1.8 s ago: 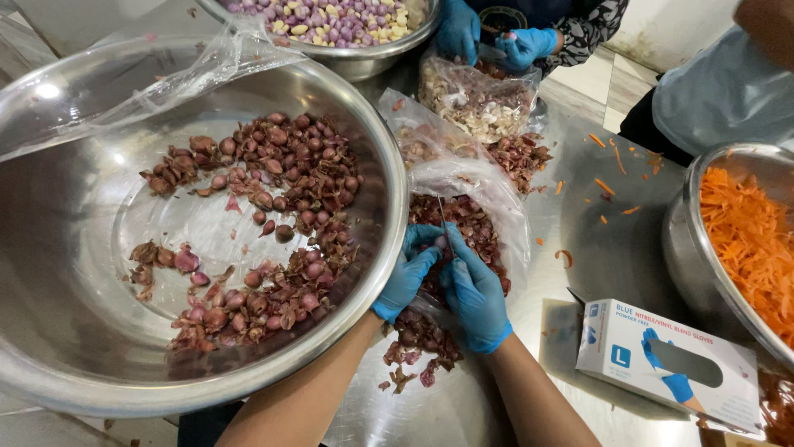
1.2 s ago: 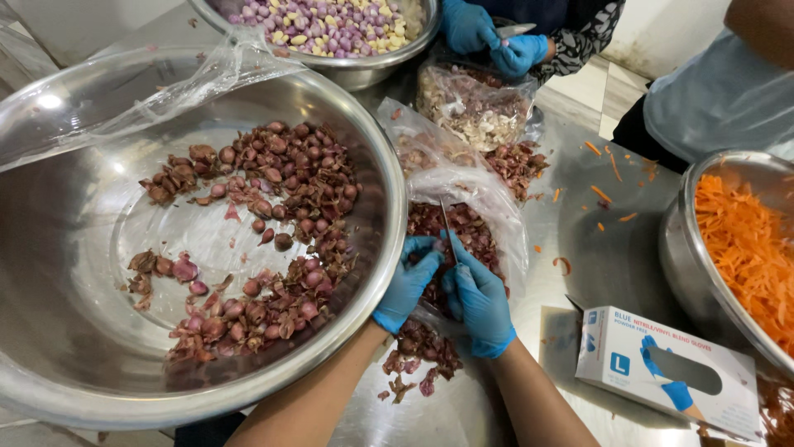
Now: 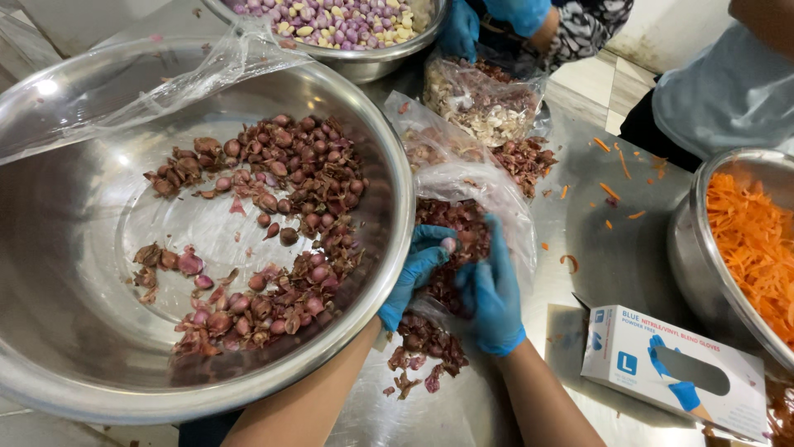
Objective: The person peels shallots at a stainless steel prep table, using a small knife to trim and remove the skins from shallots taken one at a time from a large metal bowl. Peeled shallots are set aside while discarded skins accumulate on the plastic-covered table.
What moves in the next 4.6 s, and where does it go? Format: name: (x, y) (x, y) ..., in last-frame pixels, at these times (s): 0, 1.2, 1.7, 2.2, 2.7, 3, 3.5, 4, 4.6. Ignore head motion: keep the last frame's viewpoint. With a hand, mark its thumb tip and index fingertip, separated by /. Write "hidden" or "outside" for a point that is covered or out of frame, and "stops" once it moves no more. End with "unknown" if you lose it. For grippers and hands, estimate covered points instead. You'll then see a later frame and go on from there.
small paring knife: hidden (482, 236) (475, 222) (474, 222) (472, 241) (460, 252) (475, 258) (462, 252) (467, 262)
small reddish-purple shallot: hidden hidden hidden hidden (431, 236) (433, 243) (450, 248) (454, 259) (460, 263)
left hand: (449, 251)/(447, 238) (442, 242)/(445, 251) (510, 379)/(516, 348) (407, 92)/(414, 65) (440, 237)/(452, 227) (433, 258)/(444, 234) (447, 256)/(453, 235) (454, 261)/(458, 253) (462, 263)/(466, 261)
right hand: (480, 266)/(494, 224) (489, 253)/(482, 229) (475, 240)/(461, 229) (475, 243)/(462, 234) (465, 262)/(469, 235) (452, 271)/(453, 250) (470, 276)/(480, 268) (465, 278)/(470, 243) (473, 275)/(471, 257)

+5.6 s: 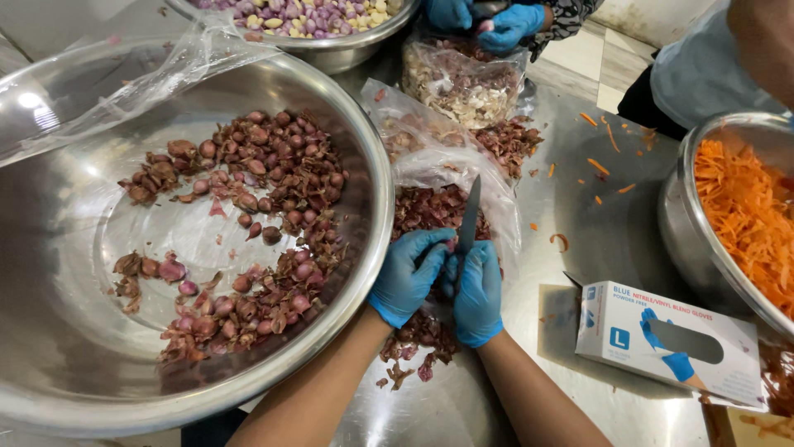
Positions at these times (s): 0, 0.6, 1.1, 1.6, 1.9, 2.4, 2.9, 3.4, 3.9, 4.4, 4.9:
small paring knife: (466, 236) (453, 237) (451, 235) (445, 242) (447, 241) (444, 241) (439, 238) (459, 231) (444, 244) (446, 232) (452, 232)
small reddish-purple shallot: (449, 245) (441, 233) (441, 234) (440, 236) (439, 236) (442, 236) (437, 238) (441, 231) stops
left hand: (445, 246)/(450, 231) (438, 244)/(442, 220) (443, 247)/(444, 230) (441, 246)/(442, 234) (441, 247)/(443, 233) (438, 243)/(438, 230) (436, 244)/(433, 227) (439, 242)/(443, 223) (436, 238)/(439, 221) (430, 235)/(419, 205) (427, 230)/(432, 218)
right hand: (475, 249)/(458, 256) (461, 254)/(455, 223) (463, 257)/(454, 220) (462, 266)/(448, 223) (457, 260)/(447, 219) (456, 266)/(450, 217) (451, 264)/(445, 219) (468, 249)/(460, 213) (452, 264)/(447, 227) (455, 254)/(448, 224) (460, 251)/(450, 224)

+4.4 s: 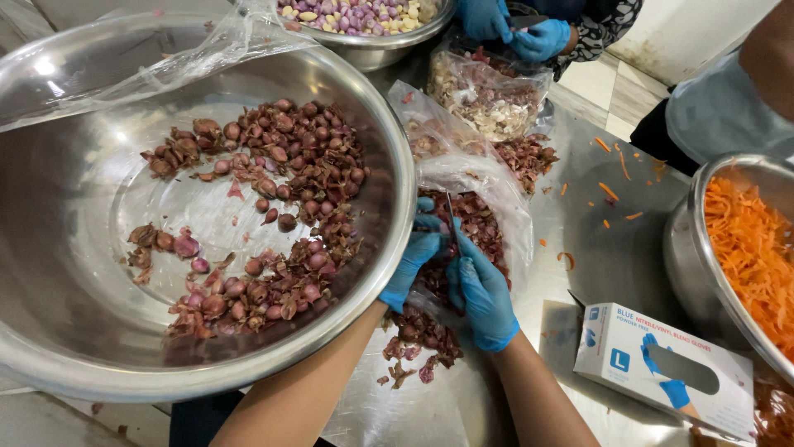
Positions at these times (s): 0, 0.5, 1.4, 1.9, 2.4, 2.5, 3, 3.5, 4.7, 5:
small reddish-purple shallot: (444, 236) (447, 233) (444, 235) (445, 232) (451, 241) (453, 242) (454, 250) (446, 243) stops
left hand: (438, 241)/(430, 210) (437, 235)/(442, 224) (435, 233)/(443, 223) (445, 238)/(442, 215) (443, 252)/(448, 229) (446, 252)/(449, 232) (449, 255)/(453, 238) (446, 242)/(451, 233) (444, 237)/(440, 231) (448, 245)/(446, 235)
right hand: (462, 262)/(457, 231) (467, 260)/(458, 232) (465, 258)/(452, 233) (476, 251)/(461, 230) (461, 268)/(461, 231) (461, 269)/(458, 236) (467, 264)/(460, 245) (460, 251)/(450, 247) (449, 247)/(441, 238) (459, 243)/(448, 243)

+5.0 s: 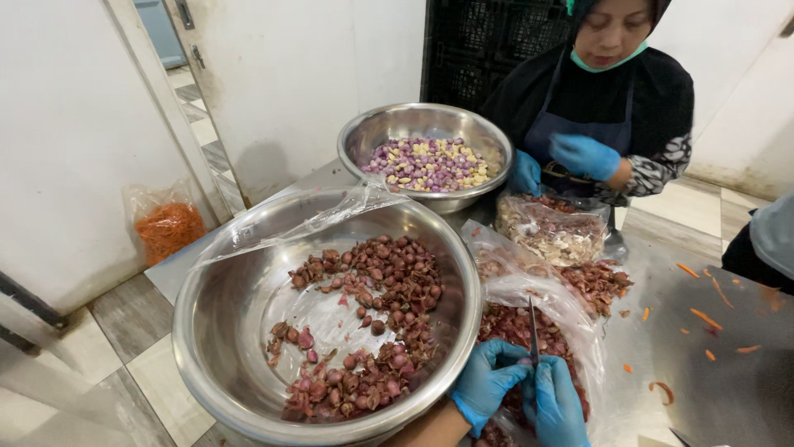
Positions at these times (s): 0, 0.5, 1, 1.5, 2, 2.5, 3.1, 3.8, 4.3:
small paring knife: (535, 350) (554, 372) (540, 373) (525, 373) (536, 379) (555, 373) (535, 378) (547, 374) (560, 373)
small reddish-purple shallot: (526, 363) (539, 378) hidden hidden hidden hidden hidden hidden hidden
round red-skinned shallot: hidden hidden hidden hidden hidden (516, 359) (529, 380) (531, 375) (523, 364)
left hand: (528, 369)/(525, 358) (539, 385)/(539, 375) (563, 393)/(589, 358) outside outside (506, 352)/(518, 348) (525, 388)/(524, 373) (524, 380)/(532, 362) (521, 372)/(521, 352)
right hand: (540, 369)/(529, 368) (569, 372)/(543, 382) (540, 366)/(518, 371) (538, 370)/(509, 380) (550, 368)/(516, 377) (564, 383)/(542, 358) (543, 397)/(542, 368) (559, 386)/(542, 388) (571, 382)/(551, 371)

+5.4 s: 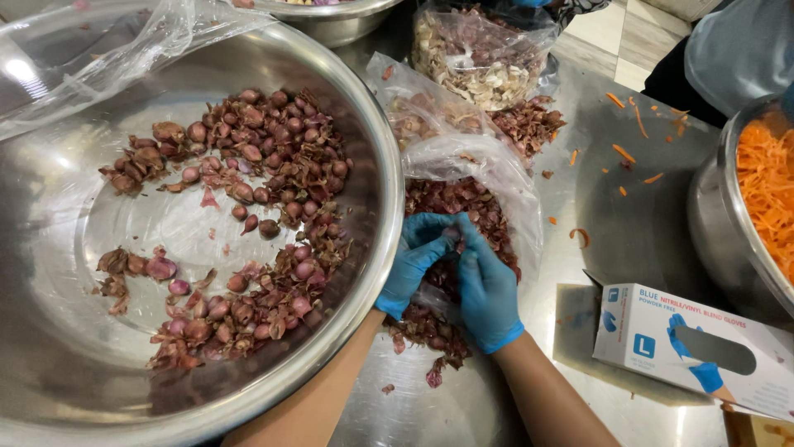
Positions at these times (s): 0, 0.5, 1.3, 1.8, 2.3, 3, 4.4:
small paring knife: (462, 238) (463, 232) (456, 235) (469, 240) (474, 231) (476, 229) (476, 237)
right hand: (466, 253)/(467, 218) (470, 256)/(472, 213) (463, 258)/(464, 219) (469, 251)/(463, 239) (481, 246)/(465, 245) (483, 245)/(468, 239) (490, 241)/(468, 242)

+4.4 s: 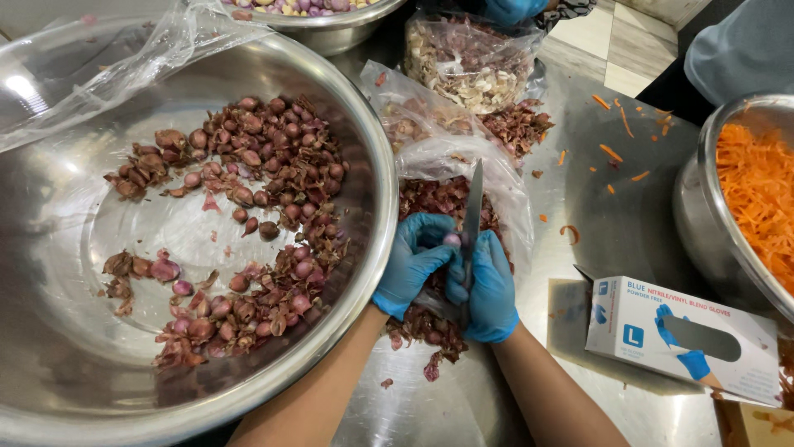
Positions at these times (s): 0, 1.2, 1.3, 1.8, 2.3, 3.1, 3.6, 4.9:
small paring knife: (470, 236) (453, 221) (456, 222) (460, 220) (449, 236) (465, 228) (437, 229) (463, 225)
round red-skinned shallot: (452, 241) (442, 229) (440, 227) (451, 231) (441, 227) (438, 222) (439, 228) (445, 223)
left hand: (451, 248)/(448, 228) (440, 236)/(440, 213) (440, 234)/(437, 209) (448, 234)/(449, 221) (442, 232)/(442, 221) (438, 227)/(439, 211) (440, 238)/(439, 221) (439, 227)/(439, 212)
right hand: (484, 240)/(462, 242) (465, 243)/(457, 214) (466, 241)/(453, 216) (470, 241)/(458, 215) (457, 258)/(451, 214) (474, 241)/(463, 209) (452, 258)/(454, 218) (471, 237)/(455, 217)

